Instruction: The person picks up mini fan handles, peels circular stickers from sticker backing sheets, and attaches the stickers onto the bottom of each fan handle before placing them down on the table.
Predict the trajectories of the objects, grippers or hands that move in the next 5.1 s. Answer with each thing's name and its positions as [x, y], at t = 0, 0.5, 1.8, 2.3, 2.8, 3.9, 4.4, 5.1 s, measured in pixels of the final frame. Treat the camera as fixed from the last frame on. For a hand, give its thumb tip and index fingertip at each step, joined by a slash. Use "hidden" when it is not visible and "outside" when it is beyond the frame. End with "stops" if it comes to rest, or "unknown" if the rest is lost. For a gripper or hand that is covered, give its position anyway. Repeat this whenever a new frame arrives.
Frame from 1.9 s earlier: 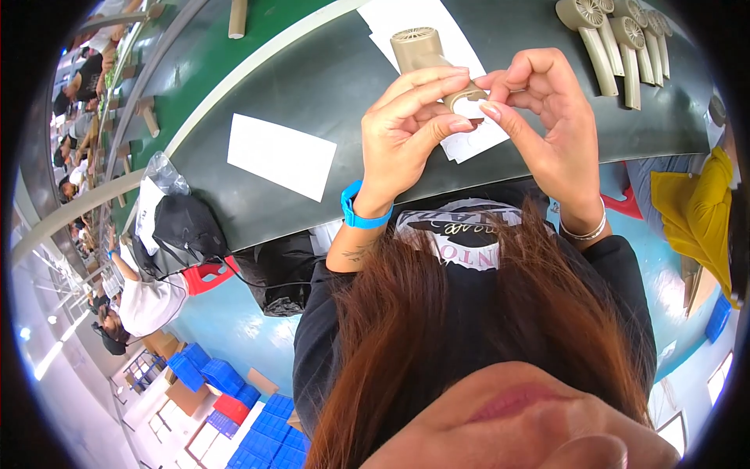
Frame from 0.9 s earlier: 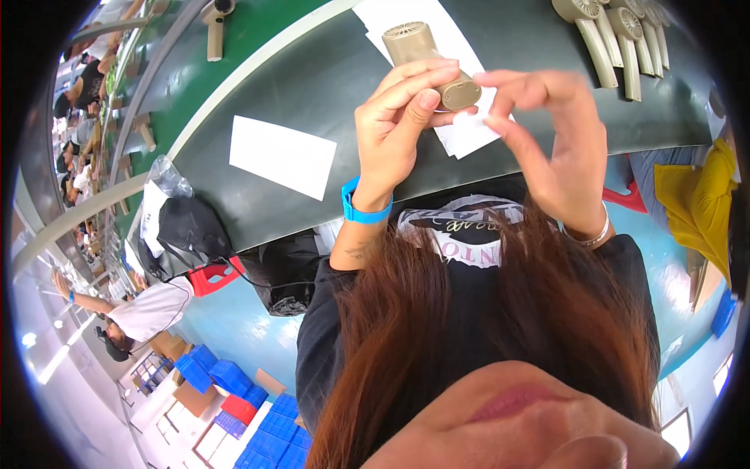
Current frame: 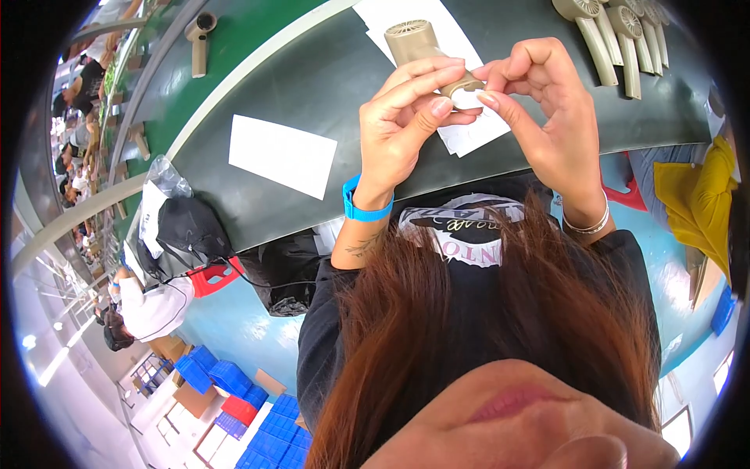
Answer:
beige mini fan: [425, 59] [424, 62] [362, 40] outside hidden [233, 14] stops
beige mini fan: [588, 33] [588, 33] [588, 33] [588, 33] [588, 33] [576, 18] [436, 42] [407, 71]
round white sticker: [466, 98] [468, 104] [384, 83] outside hidden outside hidden hidden
round white sticker: hidden hidden hidden hidden hidden hidden [517, 39] [448, 97]
left hand: [448, 100]/[460, 69] [456, 104]/[460, 72] [405, 78]/[376, 64] [374, 56]/[372, 43] [462, 114]/[438, 51] [453, 84]/[433, 36] [450, 67]/[441, 28] [449, 113]/[442, 65]
right hand: [486, 94]/[505, 68] [484, 96]/[500, 68] [405, 67]/[367, 53] outside [473, 65]/[464, 49] [586, 55]/[626, 43] [524, 50]/[532, 32] [465, 98]/[485, 33]

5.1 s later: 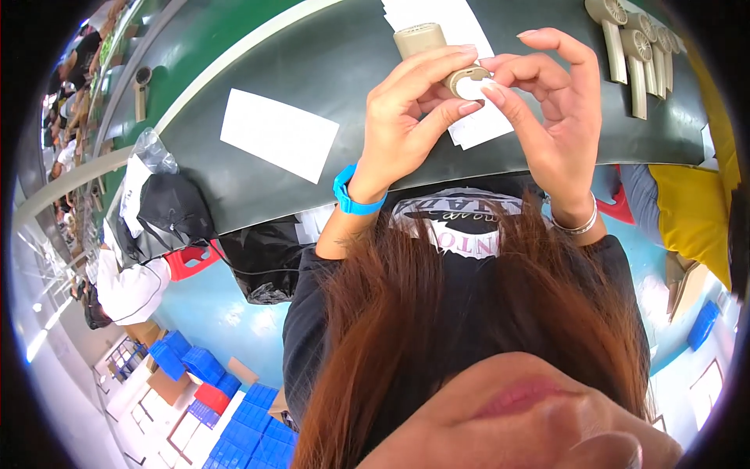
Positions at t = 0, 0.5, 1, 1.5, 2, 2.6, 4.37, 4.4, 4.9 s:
beige mini fan: [434, 56] [437, 54] [440, 53] [453, 56] outside [203, 3] stops
beige mini fan: [611, 32] [611, 32] [611, 32] [611, 32] [611, 32] [611, 32] [453, 38] stops
round white sticker: [472, 88] [473, 89] [472, 90] [493, 96] [403, 4] outside stops
left hand: [470, 103]/[471, 55] [471, 106]/[475, 58] [470, 103]/[475, 61] [490, 107]/[495, 70] [428, 2]/outside outside [472, 85]/[482, 41] [474, 88]/[484, 43] [484, 99]/[491, 48]
right hand: [492, 90]/[522, 33] [491, 92]/[522, 40] [489, 94]/[521, 42] [517, 92]/[536, 39] [525, 70]/[527, 48] [493, 76]/[492, 67] [504, 75]/[526, 26] [504, 75]/[527, 27] [507, 76]/[529, 34]

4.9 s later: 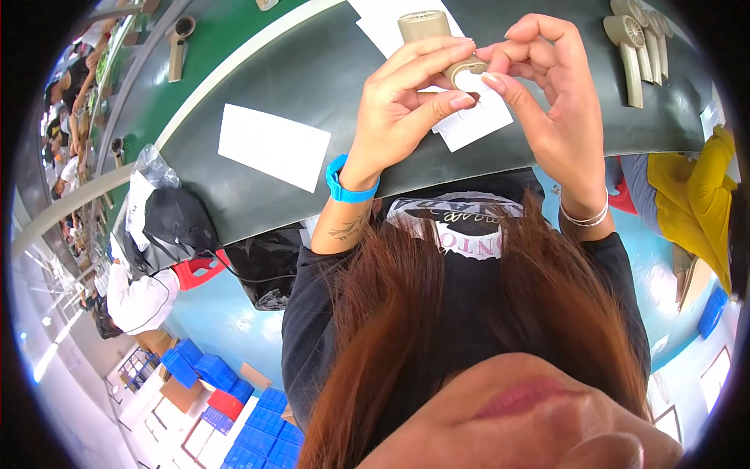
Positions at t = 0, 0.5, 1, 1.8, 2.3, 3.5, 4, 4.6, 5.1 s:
beige mini fan: [436, 42] [437, 41] [439, 41] [409, 36] outside outside stops
beige mini fan: hidden hidden hidden hidden hidden outside [422, 37] [451, 53] [451, 53]
round white sticker: [470, 81] [472, 81] [474, 82] [436, 70] outside hidden hidden hidden hidden
round white sticker: hidden hidden hidden hidden hidden hidden [495, 71] [485, 97] [487, 99]
left hand: [469, 101]/[471, 49] [470, 97]/[474, 51] [472, 94]/[477, 54] [458, 74]/[454, 40] outside outside [446, 67]/[432, 26] [476, 106]/[480, 63] [479, 113]/[484, 65]
right hand: [489, 76]/[508, 31] [490, 76]/[507, 30] [491, 77]/[505, 33] [540, 66]/outside unknown

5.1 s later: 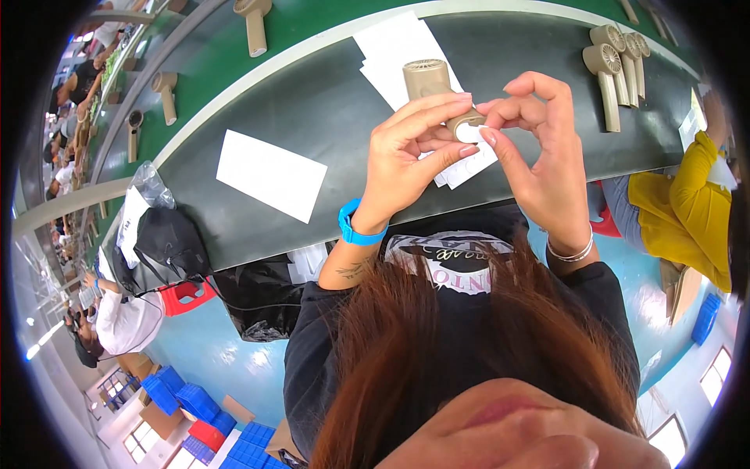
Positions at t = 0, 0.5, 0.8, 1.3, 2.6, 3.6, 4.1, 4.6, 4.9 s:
beige mini fan: [438, 91] [438, 92] [439, 90] [453, 98] outside outside outside outside [229, 17]
beige mini fan: [606, 82] [606, 82] [606, 82] [606, 82] [606, 82] [606, 82] [609, 82] [596, 97] [458, 76]
round white sticker: [470, 132] [469, 131] [468, 132] [493, 135] outside [305, 11] [292, 21] [274, 24] [255, 35]
round white sticker: hidden hidden hidden hidden hidden [526, 71] [598, 70] [667, 83] [533, 7]
left hand: [464, 148]/[468, 102] [465, 144]/[466, 105] [464, 138]/[465, 109] [483, 143]/[484, 113] outside [398, 95]/[411, 79] [294, 27]/[285, 5] [273, 26]/[276, 7] [263, 37]/[259, 11]
right hand: [490, 131]/[510, 85] [489, 131]/[507, 86] [492, 135]/[505, 89] [510, 136]/[521, 89] [448, 96]/[445, 79] [535, 90]/[544, 80] [610, 119]/[634, 111] [622, 95]/[663, 103] [485, 74]/[542, 26]

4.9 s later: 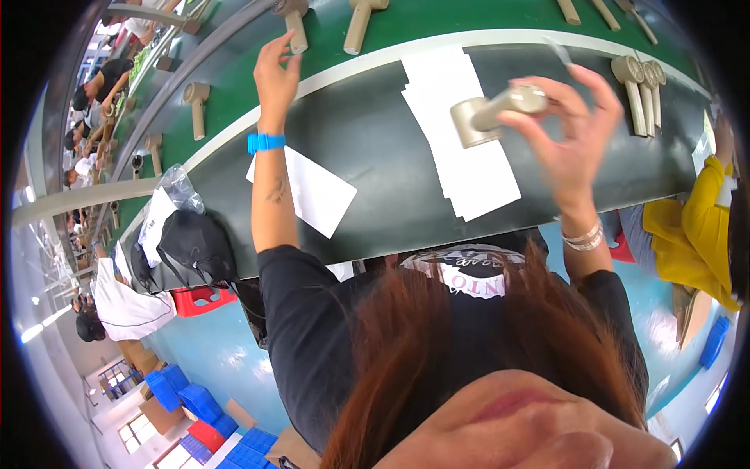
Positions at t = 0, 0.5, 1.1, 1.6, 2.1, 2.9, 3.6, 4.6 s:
beige mini fan: [495, 113] [455, 133] [459, 136] [465, 137] [470, 138] [470, 138] [422, 71] [465, 108]
round white sticker: [558, 50] [504, 129] [484, 168] [486, 169] [487, 169] [481, 163] [419, 93] [477, 121]
left hand: [305, 54]/[303, 28] [469, 152]/[469, 117] [476, 179]/[478, 130] [479, 181]/[484, 137] [483, 184]/[487, 138] [481, 174]/[483, 139] [398, 78]/[430, 78] [480, 141]/[478, 90]
right hand: [514, 109]/[565, 69] [518, 137]/[526, 115] [502, 167]/[526, 123] [501, 168]/[529, 127] [504, 169]/[530, 129] [533, 143]/[535, 102] [475, 133]/[474, 105] [507, 124]/[497, 104]

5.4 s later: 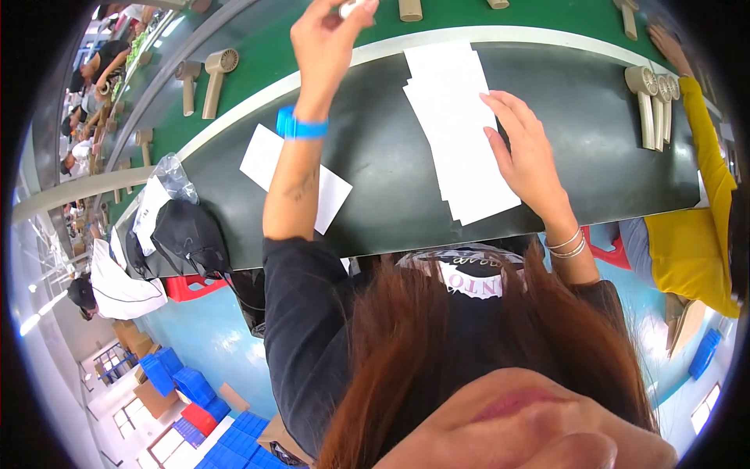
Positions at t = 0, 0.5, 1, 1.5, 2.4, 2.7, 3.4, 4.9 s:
beige mini fan: [354, 7] [272, 38] stops
beige mini fan: [410, 9] [410, 9] [410, 9] [410, 9] [432, 116] [450, 130] stops
round white sticker: hidden hidden hidden [500, 160] [512, 162] [486, 173] [484, 179] [487, 180]
left hand: [366, 6]/outside [395, 70]/[398, 52] [444, 141]/[450, 117] [430, 111]/[427, 81] [461, 140]/[437, 106] [474, 187]/[470, 137] [476, 190]/[478, 149] [479, 193]/[482, 154]
right hand: [491, 129]/[485, 95] [473, 158]/[468, 149] [463, 167]/[465, 162] [499, 161]/[501, 157] [521, 164]/[526, 153] [504, 174]/[526, 133] [502, 181]/[526, 141] [506, 179]/[529, 141]

